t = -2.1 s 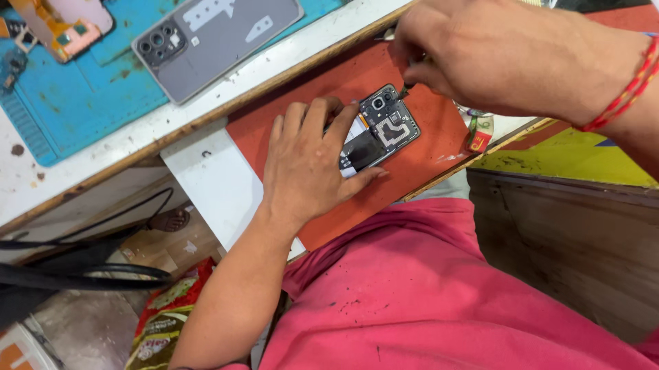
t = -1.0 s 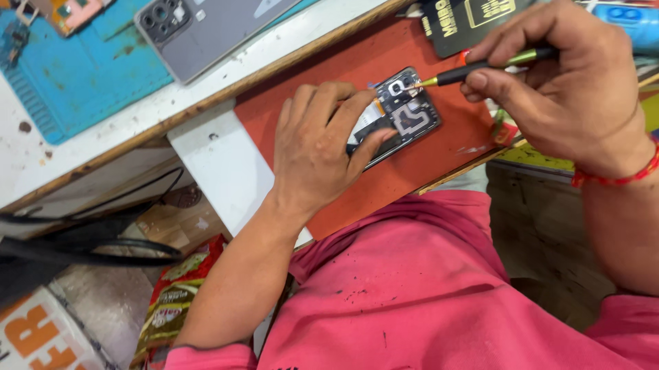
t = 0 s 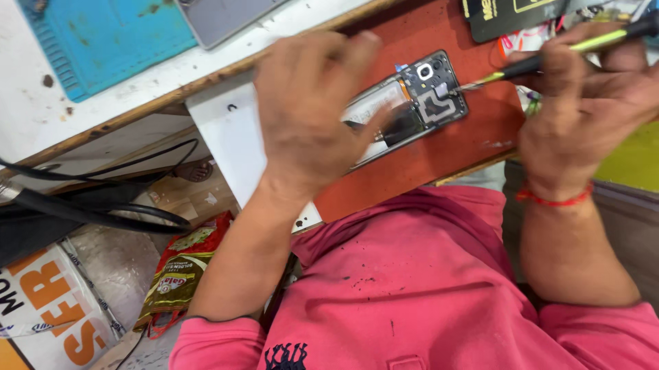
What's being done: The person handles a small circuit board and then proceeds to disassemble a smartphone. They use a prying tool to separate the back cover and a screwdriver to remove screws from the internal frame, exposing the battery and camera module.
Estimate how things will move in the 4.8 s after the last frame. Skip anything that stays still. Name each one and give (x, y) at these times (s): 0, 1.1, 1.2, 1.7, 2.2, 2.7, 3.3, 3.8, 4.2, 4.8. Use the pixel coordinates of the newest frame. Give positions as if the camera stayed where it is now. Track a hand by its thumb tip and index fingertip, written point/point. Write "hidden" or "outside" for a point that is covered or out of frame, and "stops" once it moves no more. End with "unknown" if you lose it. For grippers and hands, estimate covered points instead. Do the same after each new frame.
black and yellow screwdriver: (556, 57) (452, 75) (447, 90) (462, 98) (432, 97) (488, 58) (466, 57) (446, 56) (445, 74) (444, 99)
opened smartphone with exposed battery: (393, 111) (377, 115) (377, 115) (373, 114) (376, 114) (379, 112) (394, 109) stops
left hand: (382, 95)/(352, 38) (409, 153)/(382, 75) (408, 154)/(381, 77) (407, 155)/(375, 73) (404, 154)/(377, 74) (407, 156)/(377, 74) (415, 148)/(392, 68) (417, 149)/(396, 72) (421, 151)/(395, 73) (422, 154)/(395, 73)
right hand: (531, 63)/(616, 38) (426, 102)/(483, 73) (429, 99)/(486, 67) (436, 100)/(508, 61) (445, 108)/(447, 83) (455, 87)/(480, 49) (443, 102)/(465, 67) (456, 99)/(454, 76) (449, 102)/(465, 74) (458, 105)/(467, 82)

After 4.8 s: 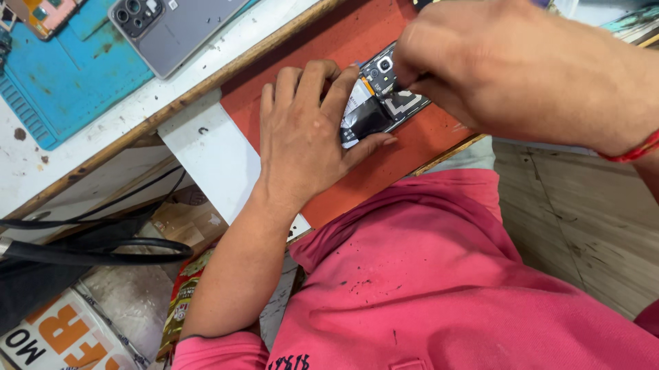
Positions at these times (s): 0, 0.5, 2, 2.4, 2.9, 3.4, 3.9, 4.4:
black and yellow screwdriver: (402, 85) (458, 51) (406, 56) (409, 35) (411, 8) (411, 2) outside outside
opened smartphone with exposed battery: (362, 105) (365, 98) (338, 121) (330, 108) (336, 96) (340, 86) stops
left hand: (394, 143)/(354, 66) (385, 118)/(362, 72) unknown
right hand: (416, 89)/(420, 65) (451, 58)/(482, 38) (402, 81)/(406, 47) (390, 65)/(400, 44) (403, 39)/(404, 4) (405, 15)/outside (412, 24)/outside (410, 12)/outside

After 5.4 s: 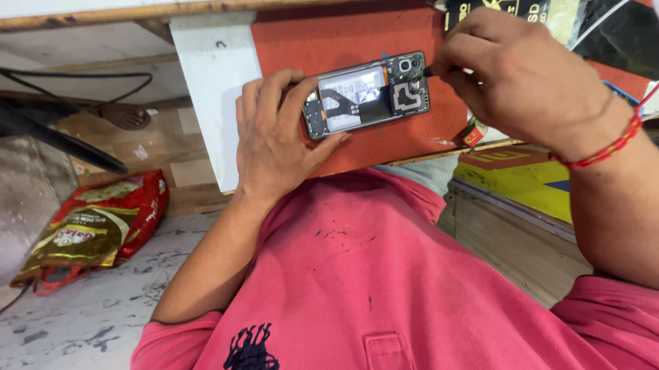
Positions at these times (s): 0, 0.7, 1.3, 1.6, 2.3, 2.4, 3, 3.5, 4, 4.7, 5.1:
black and yellow screwdriver: (437, 70) (437, 81) (467, 94) (467, 105) (460, 72) (449, 71) (443, 72) (440, 57) (419, 49) (418, 53) (414, 62)
opened smartphone with exposed battery: (366, 96) (371, 95) (365, 100) (368, 101) (361, 96) (361, 96) (364, 89) (363, 91) (365, 93) (367, 95) (365, 119)
left hand: (344, 139)/(314, 85) (391, 129)/(384, 82) (408, 125)/(402, 87) (390, 95)/(396, 88) outside (342, 56)/(329, 14) (366, 124)/(351, 84) (365, 126)/(354, 85) (366, 124)/(355, 84) (394, 108)/(388, 63) (420, 77)/(422, 52)
right hand: (438, 79)/(448, 61) (442, 93)/(447, 72) (467, 95)/(488, 88) (470, 106)/(493, 107) (452, 78)/(510, 54) (442, 76)/(490, 54) (444, 78)/(476, 68) (422, 72)/(445, 54) (434, 70)/(427, 57) (399, 93)/(406, 20) (374, 119)/outside

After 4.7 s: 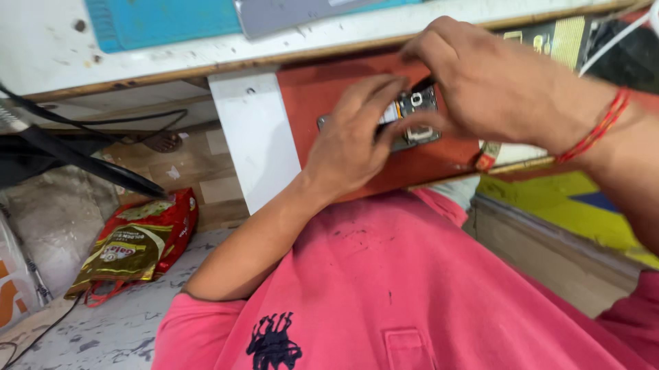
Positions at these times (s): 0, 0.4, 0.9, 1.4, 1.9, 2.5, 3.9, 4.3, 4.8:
black and yellow screwdriver: (426, 82) (422, 91) (420, 93) (419, 87) (414, 96) (421, 91) (493, 123) (492, 142) (488, 140)
opened smartphone with exposed battery: (381, 121) (380, 142) (380, 142) (380, 142) (380, 128) (383, 127) (391, 120) (396, 111) (395, 110)
left hand: (406, 130)/(399, 90) (429, 101)/(430, 80) (416, 104)/(413, 89) (419, 117)/(418, 88) (406, 130)/(390, 96) (409, 124)/(391, 96) (389, 165)/(379, 95) (392, 146)/(381, 85) (396, 150)/(382, 87)
right hand: (410, 118)/(414, 54) (388, 144)/(398, 17) (386, 136)/(392, 27) (389, 101)/(405, 44) (420, 98)/(428, 80) (433, 94)/(433, 83) (488, 121)/(547, 116) (496, 141)/(530, 150) (491, 139)/(524, 152)

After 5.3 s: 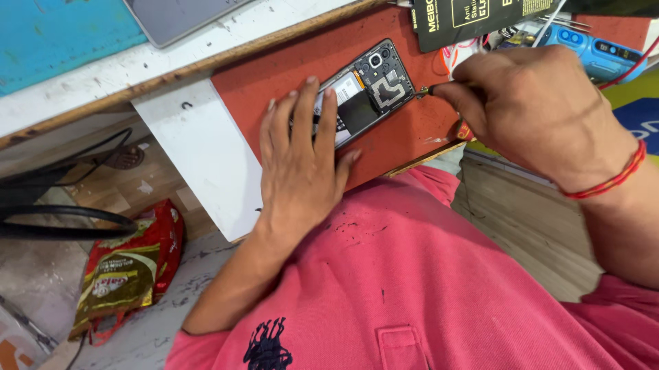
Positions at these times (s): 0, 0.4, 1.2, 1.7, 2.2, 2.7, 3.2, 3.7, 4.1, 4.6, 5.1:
black and yellow screwdriver: (445, 89) (451, 64) (443, 69) (426, 74) (411, 82) (393, 91) (392, 100) (424, 77) (435, 86) (466, 90) (506, 328)
opened smartphone with exposed battery: (350, 100) (348, 87) (347, 83) (348, 89) (361, 91) (314, 119) (318, 115) (329, 105) (329, 107) (322, 101) (329, 89)
left hand: (353, 154)/(328, 94) (339, 182)/(325, 122) (327, 196)/(326, 139) (332, 191)/(325, 145) (356, 169)/(343, 132) (372, 120)/(369, 105) (375, 115)/(368, 107) (388, 113)/(381, 93) (389, 117)/(378, 94) (373, 98)/(370, 98) (380, 87)/(372, 84)
right hand: (446, 101)/(461, 90) (457, 87)/(448, 68) (429, 93)/(443, 68) (441, 94)/(445, 70) (422, 70)/(440, 48) (382, 101)/(392, 72) (398, 99)/(409, 79) (412, 82)/(421, 61) (428, 91)/(444, 77) (459, 94)/(483, 86) (495, 243)/(510, 231)

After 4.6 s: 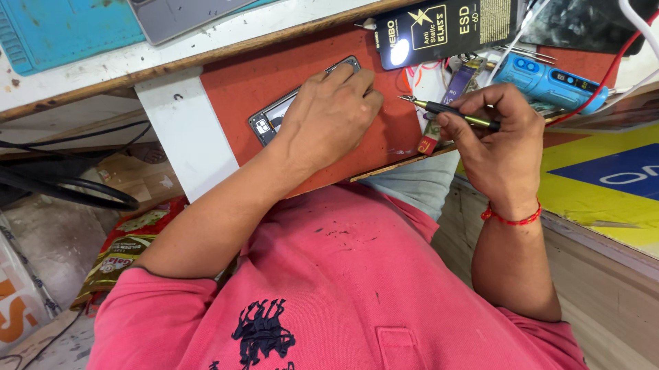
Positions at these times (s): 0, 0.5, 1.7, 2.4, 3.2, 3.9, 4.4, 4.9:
black and yellow screwdriver: (451, 112) (462, 352) (457, 109) (457, 95) (432, 102) (413, 117) (384, 116) (388, 110)
opened smartphone with exposed battery: (309, 106) (318, 95) (321, 100) (320, 111) (320, 111) (326, 107) stops
left hand: (361, 110)/(359, 111) (370, 102)/(363, 97) (377, 97)/(374, 93) (367, 94)/(367, 82) (260, 45)/(242, 20) (333, 139)/(320, 98) (337, 136)/(323, 97) (340, 134)/(328, 97)
right hand: (444, 115)/(468, 110) (463, 265)/(476, 252) (445, 114)/(497, 91) (446, 94)/(487, 96) (420, 93)/(474, 80) (400, 116)/(448, 108) (379, 127)/(392, 115) (394, 133)/(387, 120)

